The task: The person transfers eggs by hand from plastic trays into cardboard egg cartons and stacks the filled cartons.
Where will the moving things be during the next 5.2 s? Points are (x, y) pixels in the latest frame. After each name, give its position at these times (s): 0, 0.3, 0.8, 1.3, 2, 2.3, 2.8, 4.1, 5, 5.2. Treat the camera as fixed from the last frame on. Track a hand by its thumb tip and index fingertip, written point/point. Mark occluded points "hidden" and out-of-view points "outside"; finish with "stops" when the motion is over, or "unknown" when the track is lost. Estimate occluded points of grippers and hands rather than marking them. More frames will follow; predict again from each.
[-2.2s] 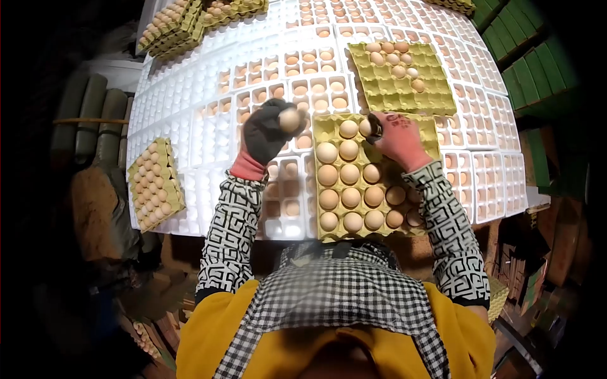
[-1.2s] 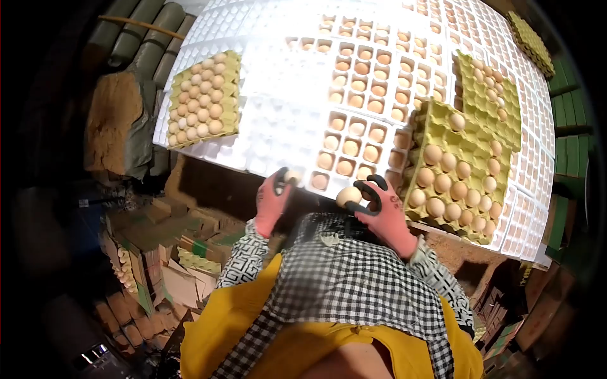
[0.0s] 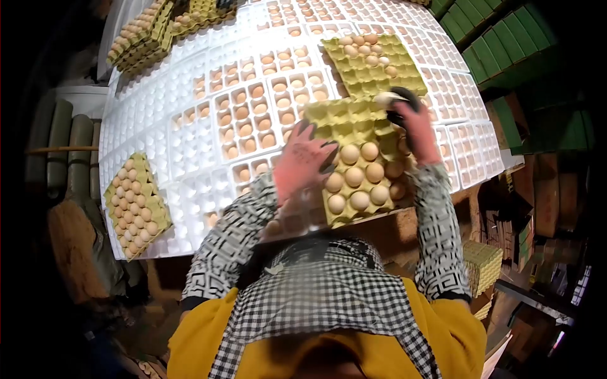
pair of brown eggs: hidden (330, 140) (359, 131) (222, 154) (173, 149) hidden hidden hidden hidden hidden
pair of brown eggs: (387, 100) (399, 125) (396, 110) (347, 103) (194, 143) hidden hidden hidden hidden hidden
pair of brown eggs: hidden hidden hidden hidden hidden hidden hidden (310, 161) (160, 189) (191, 190)
brown egg: hidden hidden hidden hidden hidden hidden hidden (423, 137) (191, 166) (200, 181)
left hand: (329, 173)/(333, 143) (345, 147)/(341, 130) (376, 134)/(376, 124) (232, 162)/(218, 149) (174, 143)/(169, 136) (200, 136)/(193, 125) (377, 162)/(378, 141) (318, 184)/(311, 184) (146, 183)/(148, 176) (188, 189)/(181, 179)
right hand: (398, 100)/(391, 92) (400, 130)/(414, 126) (401, 115)/(397, 102) (357, 113)/(351, 97) (195, 161)/(191, 148) (342, 117)/(362, 95) (426, 164)/(424, 147) (428, 147)/(430, 132) (188, 179)/(178, 174) (199, 189)/(189, 186)

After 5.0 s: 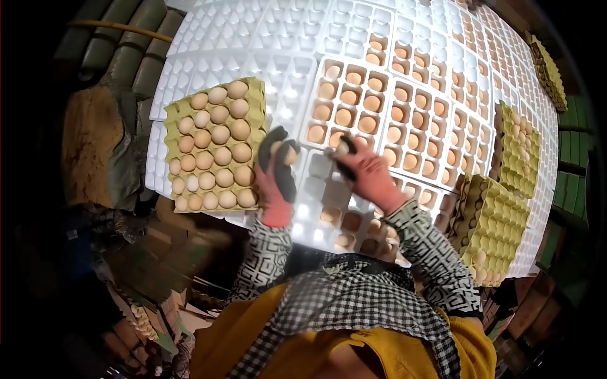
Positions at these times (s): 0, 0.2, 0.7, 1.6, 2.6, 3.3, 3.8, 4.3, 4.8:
pair of brown eggs: (284, 153) (315, 167) (333, 168) hidden (329, 168) (329, 168) (329, 168) hidden hidden
brown egg: (341, 146) (340, 168) (363, 177) (363, 177) (363, 177) (363, 177) (363, 177) hidden hidden
handful of brown eggs: hidden hidden (489, 283) (490, 270) (353, 250) (303, 224) (313, 227) hidden hidden
pair of brown eggs: hidden hidden hidden (486, 275) (468, 291) (334, 202) (337, 209) hidden hidden
pale brown egg: hidden hidden hidden hidden hidden hidden (483, 280) (536, 247) (534, 188)
left hand: (282, 146)/(281, 132) (321, 170)/(321, 155) (357, 190)/(358, 175) (474, 270)/(483, 251) (355, 248)/(342, 230) (308, 230)/(303, 203) (317, 232)/(321, 219) (464, 266)/(467, 233) (471, 267)/(472, 247)
right hand: (344, 170)/(333, 156) (349, 188)/(336, 175) (457, 260)/(473, 239) (496, 286)/(503, 275) (466, 309)/(481, 289) (328, 218)/(334, 190) (475, 281)/(493, 267) (535, 260)/(545, 251) (511, 261)/(520, 244)

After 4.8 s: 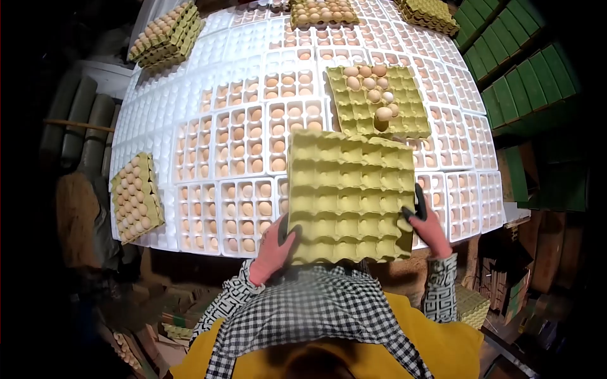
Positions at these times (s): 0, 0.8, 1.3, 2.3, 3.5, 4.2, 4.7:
yellow-green pulp egg tray: (351, 197) (444, 199) stops
stack of filled pulp egg trays: hidden (344, 200) (268, 214) (210, 206) stops
pair of brown eggs: hidden hidden hidden (163, 156) (172, 111) stops
pair of brown eggs: hidden hidden hidden (225, 138) (176, 107) hidden hidden
left hand: (295, 232)/(289, 211) (298, 221)/(289, 201) (217, 232)/(215, 207) (155, 158)/(160, 146) (165, 116)/(162, 111) (165, 106)/(165, 96) (166, 180)/(169, 164)
right hand: (406, 213)/(416, 187) (418, 199)/(414, 196) (337, 232)/(337, 222) (221, 146)/(223, 128) (174, 108)/(183, 106) (183, 104)/(190, 92) (201, 180)/(212, 156)

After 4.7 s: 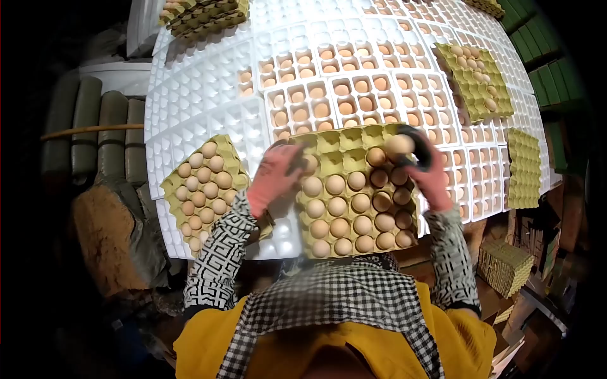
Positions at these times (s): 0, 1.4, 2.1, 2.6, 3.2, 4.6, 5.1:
pair of brown eggs: (307, 163) (300, 174) (188, 96) hidden hidden hidden hidden
pair of brown eggs: (399, 147) (305, 80) (225, 86) hidden hidden hidden hidden
pair of brown eggs: hidden hidden hidden hidden (330, 209) (171, 119) (156, 124)
pair of brown eggs: hidden hidden hidden (344, 172) (388, 181) (158, 92) (149, 108)
left hand: (301, 167)/(303, 144) (297, 189)/(297, 170) (186, 88)/(186, 80) (261, 164)/(266, 138) (335, 216)/(336, 193) (174, 121)/(168, 108) (155, 123)/(152, 119)
right hand: (401, 162)/(404, 132) (305, 75)/(305, 68) (221, 103)/(217, 87) (351, 175)/(349, 145) (398, 174)/(394, 153) (155, 97)/(164, 91) (143, 112)/(142, 104)

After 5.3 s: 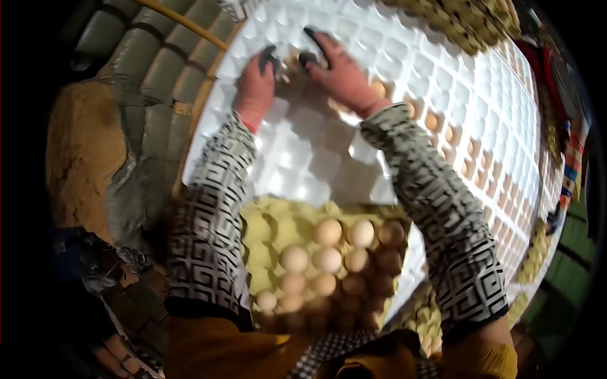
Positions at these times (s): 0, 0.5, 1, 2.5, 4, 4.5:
yellow-green pulp tray with eggs: (322, 267) (323, 280) stops
pair of brown eggs: hidden hidden hidden hidden (246, 333) (207, 247)
pair of brown eggs: hidden hidden hidden hidden (410, 344) (384, 291)
left hand: (271, 62)/(267, 49) (325, 256)/(337, 230) (327, 281)/(318, 252) (200, 73)/(204, 63) (248, 351)/(268, 310) (220, 269)/(207, 236)
right hand: (303, 63)/(308, 42) (395, 250)/(403, 227) (361, 250)/(362, 225) (236, 54)/(255, 43) (420, 357)/(422, 316) (368, 302)/(396, 281)

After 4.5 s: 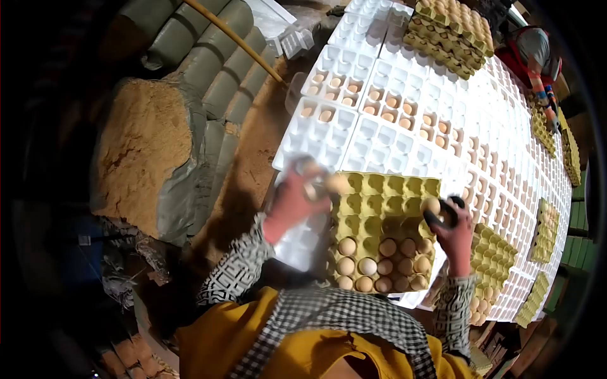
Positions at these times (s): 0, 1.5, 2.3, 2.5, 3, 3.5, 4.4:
pair of brown eggs: hidden (388, 243) (336, 268) (342, 263) (291, 164) (280, 158) hidden
pair of brown eggs: hidden (421, 249) (408, 267) (406, 266) (316, 168) (299, 152) hidden
left hand: (333, 198)/(325, 175) (384, 255)/(392, 230) (344, 291)/(353, 263) (341, 278)/(345, 257) (297, 175)/(290, 157) (282, 185)/(277, 169) (371, 280)/(378, 258)
right hand: (425, 218)/(439, 202) (418, 260)/(425, 237) (417, 271)/(411, 262) (411, 269)/(408, 263) (321, 172)/(316, 162) (299, 155)/(292, 146) (395, 296)/(401, 272)

